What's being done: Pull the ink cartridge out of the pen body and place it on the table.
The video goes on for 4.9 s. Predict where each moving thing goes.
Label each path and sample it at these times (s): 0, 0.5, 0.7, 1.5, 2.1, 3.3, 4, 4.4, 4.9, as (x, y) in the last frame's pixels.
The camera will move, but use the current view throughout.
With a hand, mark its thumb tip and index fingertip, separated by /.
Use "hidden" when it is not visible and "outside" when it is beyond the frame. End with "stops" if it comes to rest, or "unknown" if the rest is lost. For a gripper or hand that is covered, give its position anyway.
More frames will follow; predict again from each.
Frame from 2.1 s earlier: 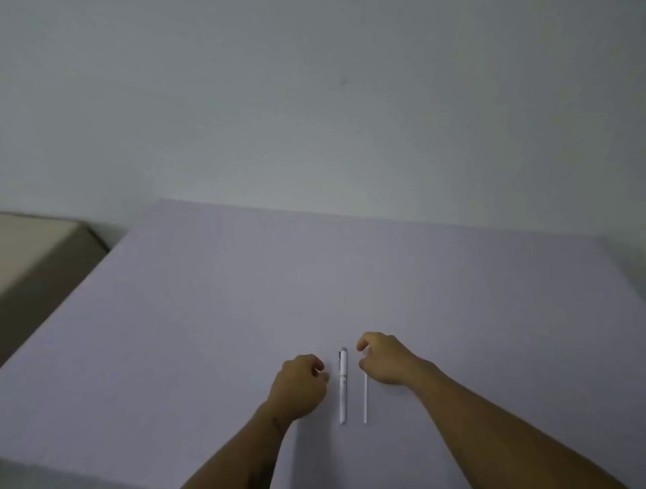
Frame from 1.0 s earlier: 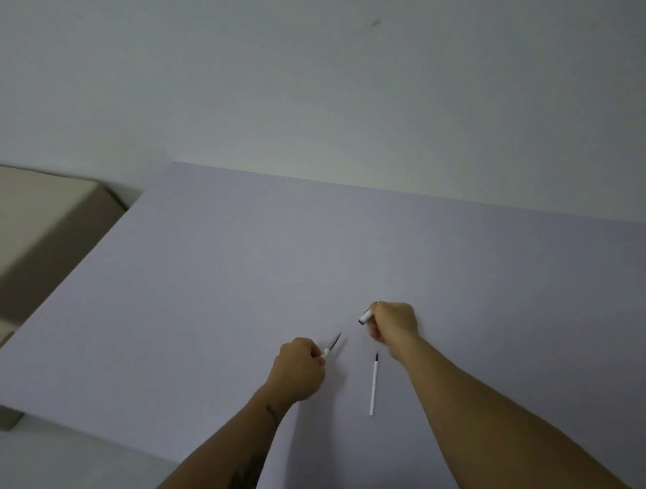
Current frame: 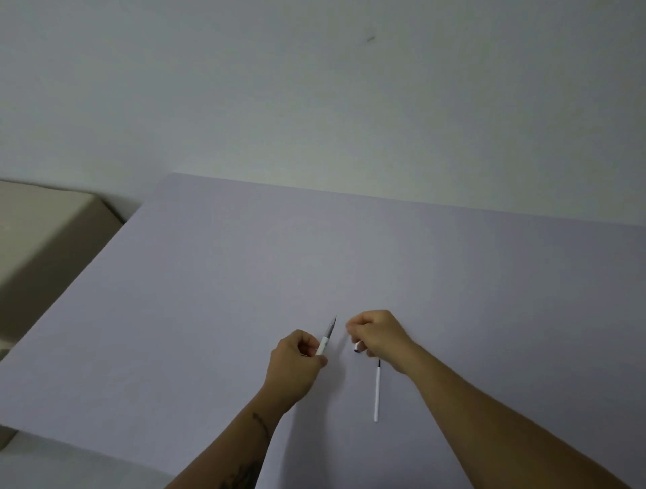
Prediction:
white pen barrel: (321, 349) (357, 357) (356, 360) (358, 360) (355, 362) (352, 368) (341, 365) (336, 370) (335, 372)
silver conical pen tip: (331, 328) (372, 324) (376, 325) (378, 324) (375, 327) (370, 333) (360, 331) (356, 335) (354, 335)
left hand: (324, 360)/(320, 352) (355, 352)/(363, 352) (354, 353)/(366, 357) (352, 350)/(368, 356) (351, 354)/(366, 359) (352, 361)/(360, 362) (341, 361)/(348, 361) (336, 364)/(343, 365) (335, 365)/(342, 364)
right hand: (352, 328)/(348, 332) (374, 325)/(365, 327) (379, 331)/(365, 330) (372, 329)/(368, 332) (371, 328)/(367, 331) (371, 332)/(362, 333) (364, 332)/(353, 331) (358, 337)/(348, 332) (352, 335)/(347, 335)

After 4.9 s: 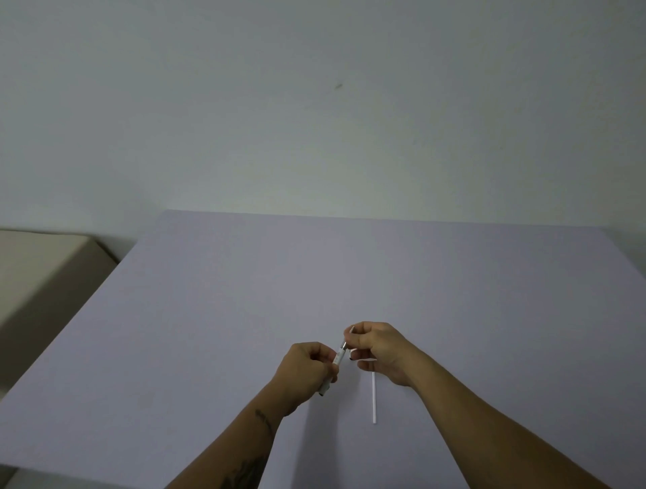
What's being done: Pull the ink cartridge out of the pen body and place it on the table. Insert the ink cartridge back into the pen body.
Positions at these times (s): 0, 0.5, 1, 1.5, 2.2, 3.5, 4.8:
white pen barrel: (332, 372) (339, 371) (341, 367) (338, 364) (334, 361) (310, 371) (345, 377)
silver conical pen tip: (347, 338) (351, 337) (354, 336) (352, 334) (348, 333) (367, 357) (364, 354)
clear ink cartridge with dark and yellow band: hidden hidden hidden hidden hidden (323, 347) (391, 360)
left hand: (332, 367)/(338, 365) (338, 366)/(345, 365) (339, 363)/(348, 364) (336, 360)/(348, 360) (331, 357)/(345, 357) (308, 367)/(314, 368) (345, 370)/(350, 371)
right hand: (345, 338)/(341, 338) (354, 339)/(346, 340) (361, 338)/(350, 336) (358, 334)/(347, 334) (354, 335)/(344, 332) (368, 348)/(380, 347) (398, 351)/(394, 357)

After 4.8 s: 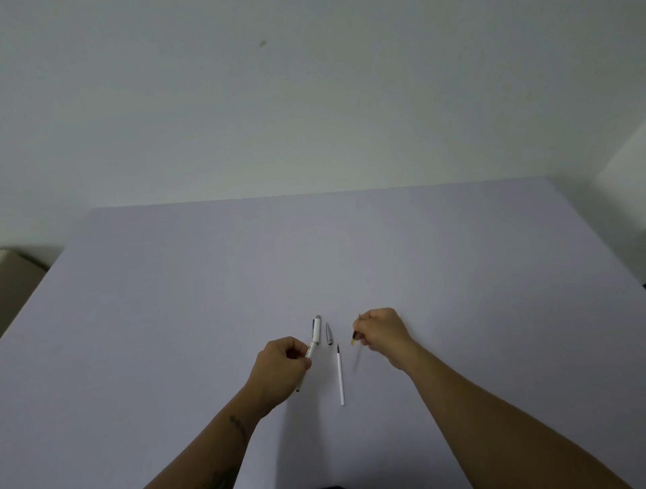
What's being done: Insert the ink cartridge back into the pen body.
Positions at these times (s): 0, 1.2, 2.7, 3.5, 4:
white pen barrel: (306, 367) (286, 370) (261, 384) (282, 365) (286, 355)
clear ink cartridge with dark and yellow band: (353, 340) hidden hidden (361, 379) (361, 379)
white ink cartridge with black tip: (340, 375) (339, 375) (284, 344) (296, 338) (292, 323)
left hand: (305, 360)/(310, 360) (283, 370)/(293, 368) (262, 377)/(270, 378) (285, 362)/(291, 360) (287, 350)/(290, 348)
right hand: (359, 329)/(356, 337) (337, 367)/(341, 363) (289, 348)/(291, 345) (306, 331)/(300, 336) (341, 327)/(336, 325)

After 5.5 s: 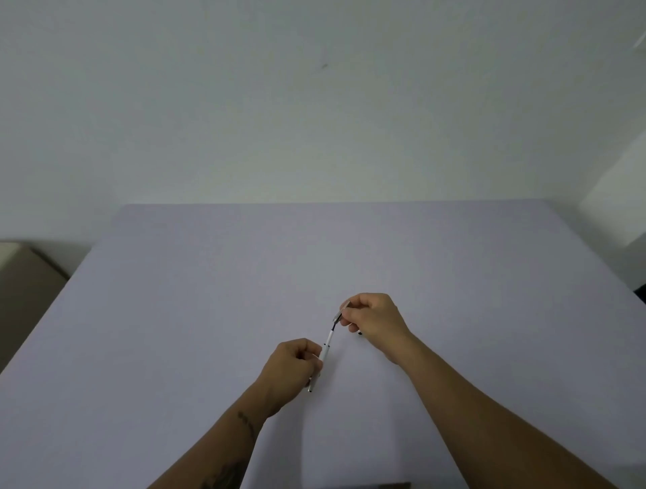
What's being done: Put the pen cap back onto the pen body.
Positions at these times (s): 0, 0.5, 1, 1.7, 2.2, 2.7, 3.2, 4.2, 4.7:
white pen barrel: (318, 368) (314, 361) (317, 356) (319, 364) (326, 354) (324, 351) (323, 345) (323, 341) (330, 340)
silver conical pen tip: (340, 316) (336, 328) (337, 336) (343, 333) (346, 320) (342, 317) (341, 311) (342, 309) (347, 305)
left hand: (315, 365)/(323, 363) (310, 362)/(319, 361) (312, 355)/(325, 355) (319, 357)/(330, 358) (328, 348)/(336, 347) (326, 344)/(334, 342) (325, 338)/(331, 337) (327, 335)/(333, 336) (332, 333)/(340, 331)
right hand: (350, 312)/(341, 313) (346, 327)/(336, 331) (343, 334)/(338, 340) (342, 335)/(338, 335) (348, 316)/(337, 313) (332, 307)/(345, 320) (338, 309)/(335, 315) (343, 305)/(331, 301) (338, 300)/(346, 309)

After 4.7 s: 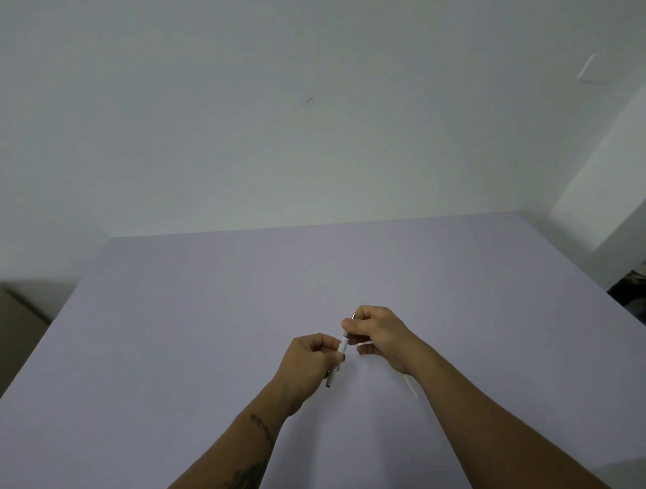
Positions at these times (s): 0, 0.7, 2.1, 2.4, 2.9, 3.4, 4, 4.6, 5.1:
white pen barrel: (336, 362) (334, 362) (336, 358) (339, 361) (342, 366) (338, 374) (335, 376) (330, 374) (333, 364)
silver conical pen tip: (349, 326) (349, 326) (349, 321) (353, 325) (353, 329) (351, 337) (348, 340) (337, 339) (334, 333)
left hand: (338, 355)/(345, 352) (338, 355)/(342, 351) (340, 354)/(345, 349) (343, 355)/(346, 350) (344, 362)/(349, 356) (345, 368)/(347, 363) (340, 371)/(343, 366) (329, 369)/(339, 366) (331, 361)/(340, 356)
right hand: (341, 321)/(349, 329) (341, 323)/(350, 332) (349, 323)/(338, 324) (345, 323)/(356, 330) (357, 326)/(344, 329) (347, 331)/(352, 340) (347, 336)/(343, 342) (390, 339)/(379, 337) (364, 330)/(363, 332)

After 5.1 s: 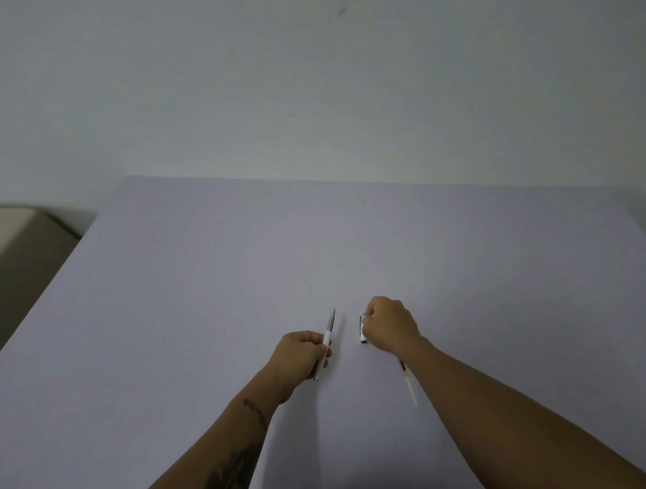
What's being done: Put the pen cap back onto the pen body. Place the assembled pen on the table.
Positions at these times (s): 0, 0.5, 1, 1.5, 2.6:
white pen barrel: (323, 356) (325, 357) (312, 359) (303, 341) (361, 394)
white pen cap with clip: (363, 329) (364, 319) (341, 306) (327, 305) (356, 350)
left hand: (322, 351)/(332, 348) (328, 355)/(332, 349) (319, 357)/(322, 351) (307, 340)/(309, 336) (306, 388)/(295, 345)
right hand: (370, 319)/(370, 319) (364, 313)/(370, 314) (343, 302)/(345, 298) (327, 304)/(322, 303) (357, 360)/(364, 351)

